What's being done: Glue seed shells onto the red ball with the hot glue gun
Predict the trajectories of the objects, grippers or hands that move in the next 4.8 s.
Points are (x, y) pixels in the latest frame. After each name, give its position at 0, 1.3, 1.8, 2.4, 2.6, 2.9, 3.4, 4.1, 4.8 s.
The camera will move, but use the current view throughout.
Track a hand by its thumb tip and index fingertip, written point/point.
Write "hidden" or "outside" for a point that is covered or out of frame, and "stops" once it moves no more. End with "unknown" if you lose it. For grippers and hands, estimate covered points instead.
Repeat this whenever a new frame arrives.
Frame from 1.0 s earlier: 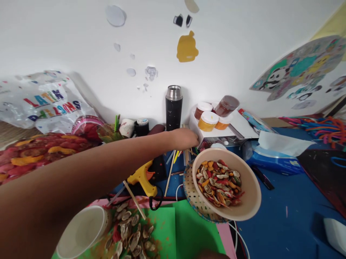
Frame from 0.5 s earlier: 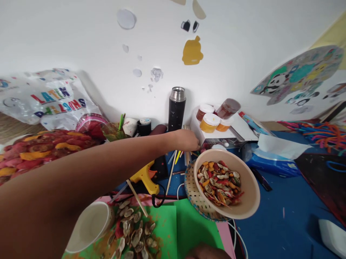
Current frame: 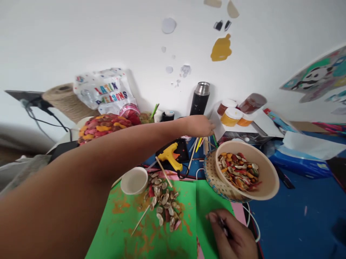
pale wooden stick: hidden (110, 232) (140, 207) (138, 205) (134, 200) (139, 194) (161, 189) (154, 201) (150, 194)
pale wooden stick: hidden hidden (91, 206) (102, 190) (78, 192) (124, 182) (156, 189) (150, 204) (146, 198)
small dark metal cutters: (223, 227) (150, 205) (170, 186) (168, 182) (165, 179) (160, 171) (191, 167) (179, 175) (183, 173)
left hand: (207, 131)/(207, 136) (111, 242)/(117, 211) (86, 173)/(88, 171) (106, 187)/(95, 194) (93, 188)/(93, 193) (141, 182)/(137, 180) (168, 191)/(159, 187) (169, 206)/(165, 199) (162, 206)/(159, 202)
right hand: (206, 217)/(206, 226) (129, 213)/(142, 205) (150, 188)/(157, 186) (152, 186)/(155, 185) (147, 182)/(152, 182) (140, 171)/(151, 173) (176, 165)/(175, 165) (165, 177)/(162, 171) (164, 173)/(163, 168)

